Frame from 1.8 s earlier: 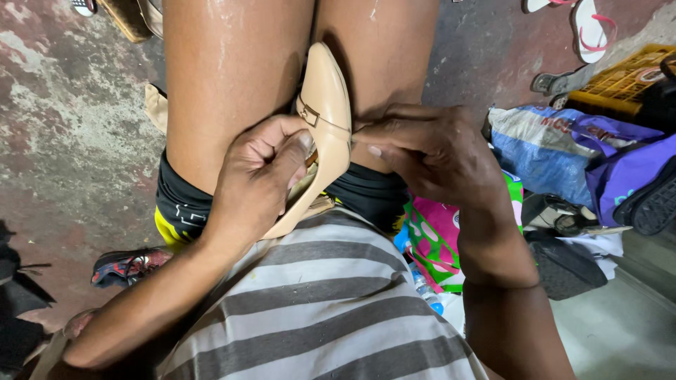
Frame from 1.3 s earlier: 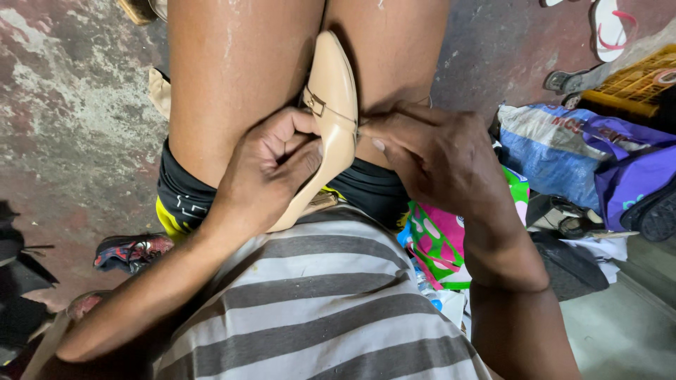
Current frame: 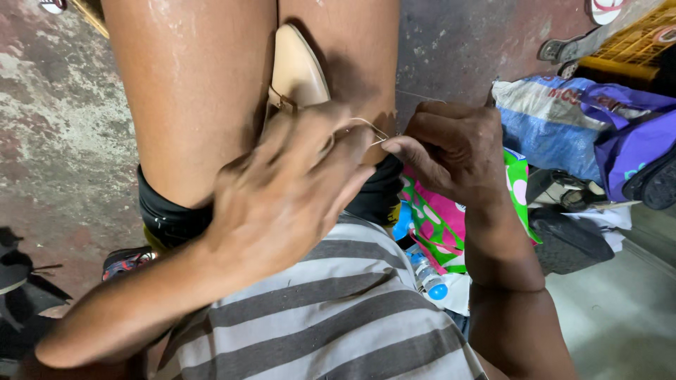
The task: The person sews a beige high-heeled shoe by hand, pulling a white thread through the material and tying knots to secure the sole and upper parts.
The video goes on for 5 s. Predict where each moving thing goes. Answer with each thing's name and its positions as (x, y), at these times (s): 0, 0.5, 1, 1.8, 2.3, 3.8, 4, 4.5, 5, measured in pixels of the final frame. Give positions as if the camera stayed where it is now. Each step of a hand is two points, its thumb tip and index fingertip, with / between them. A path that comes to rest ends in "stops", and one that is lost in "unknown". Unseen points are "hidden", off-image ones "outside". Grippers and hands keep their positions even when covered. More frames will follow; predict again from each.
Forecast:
beige high-heeled shoe: (301, 90) (326, 126) (298, 87) (306, 69) (305, 52) (322, 117) stops
small stitching awl: (384, 141) (377, 132) hidden hidden hidden (365, 132) (375, 136) (376, 123) (417, 107)
white sewing thread: (367, 123) (327, 124) (357, 143) (448, 92) (359, 119) (350, 122) (349, 119) (339, 127) (368, 112)
left hand: (355, 170)/(349, 140) (316, 129)/(314, 90) (312, 130)/(353, 84) (351, 177)/(391, 73) (357, 161)/(382, 55) (292, 139)/(278, 120) (291, 135)/(260, 154) (283, 132)/(254, 158) (295, 136)/(286, 122)
right hand: (384, 140)/(420, 148) (342, 143)/(354, 95) (395, 156)/(389, 165) (571, 33)/(573, 24) (405, 131)/(400, 102) (317, 144)/(342, 83) (340, 160)/(371, 66) (326, 144)/(341, 90) (425, 75)/(412, 95)

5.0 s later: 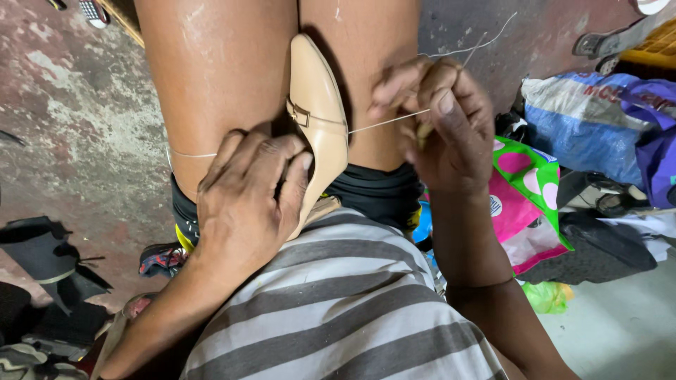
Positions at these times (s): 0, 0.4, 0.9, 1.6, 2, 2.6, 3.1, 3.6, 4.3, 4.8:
beige high-heeled shoe: (325, 139) (326, 146) (333, 124) (280, 157) (292, 156) (305, 140) (313, 140) (334, 122) (336, 113) (336, 123)
small stitching awl: (424, 131) (406, 128) (386, 126) (339, 148) (305, 164) (333, 142) (341, 143) (364, 119) hidden hidden
white sewing thread: (382, 123) (359, 147) (216, 154) (371, 112) (397, 104) (397, 104) (397, 104) (397, 104) (397, 104) (210, 153)
left hand: (303, 158)/(294, 146) (314, 166)/(295, 175) (337, 195)/(317, 144) (250, 220)/(279, 150) (260, 219)/(291, 164) (283, 206)/(302, 157) (292, 201)/(313, 153) (318, 197)/(325, 144) (324, 189)/(328, 142) (304, 182)/(301, 163)
right hand: (430, 99)/(420, 116) (368, 97)/(377, 124) (391, 58)/(392, 89) (416, 146)/(413, 119) (342, 180)/(315, 157) (384, 164)/(346, 133) (385, 160)/(349, 135) (398, 135)/(375, 109) (387, 115)/(365, 96) (374, 119)/(374, 114)

